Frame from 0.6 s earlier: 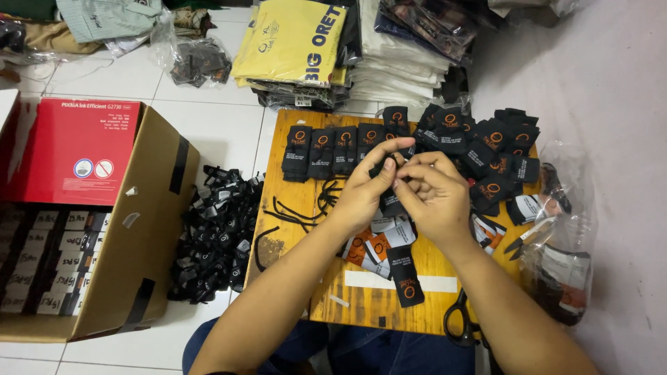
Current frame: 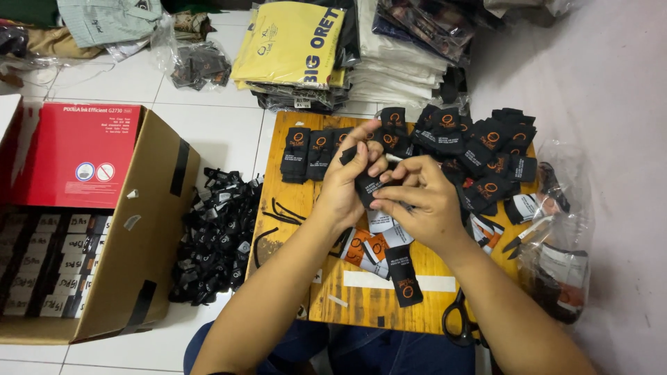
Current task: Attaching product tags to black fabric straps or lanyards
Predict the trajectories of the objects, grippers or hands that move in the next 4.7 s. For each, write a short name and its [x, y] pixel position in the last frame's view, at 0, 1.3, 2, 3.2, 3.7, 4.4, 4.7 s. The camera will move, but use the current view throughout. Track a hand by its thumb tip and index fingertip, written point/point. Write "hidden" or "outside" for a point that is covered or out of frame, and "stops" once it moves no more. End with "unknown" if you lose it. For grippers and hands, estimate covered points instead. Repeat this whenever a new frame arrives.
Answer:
left hand: [363, 142]/[377, 122] [361, 145]/[379, 128] [353, 137]/[367, 124] [306, 134]/[363, 128] [331, 137]/[369, 130] [351, 137]/[375, 129] [348, 138]/[376, 126]
right hand: [374, 195]/[375, 190] [375, 198]/[392, 179] [370, 204]/[375, 179] [368, 198]/[369, 182] [375, 192]/[378, 190] [380, 190]/[370, 187] [388, 192]/[400, 176]

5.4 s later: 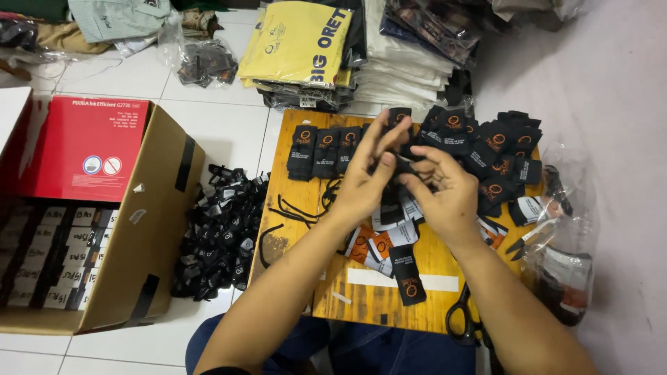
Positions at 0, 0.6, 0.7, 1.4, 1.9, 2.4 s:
black fabric label with orange logo: [397, 172] [405, 155] [407, 157] [409, 162] [409, 163] [416, 165]
left hand: [391, 151]/[387, 108] [394, 158]/[402, 167] [395, 159]/[403, 166] [407, 162]/[401, 149] [406, 163]/[401, 153] [377, 141]/[378, 133]
right hand: [401, 177]/[412, 147] [414, 158]/[421, 141] [420, 155]/[422, 144] [423, 156]/[421, 141] [419, 161]/[420, 148] [429, 158]/[430, 149]

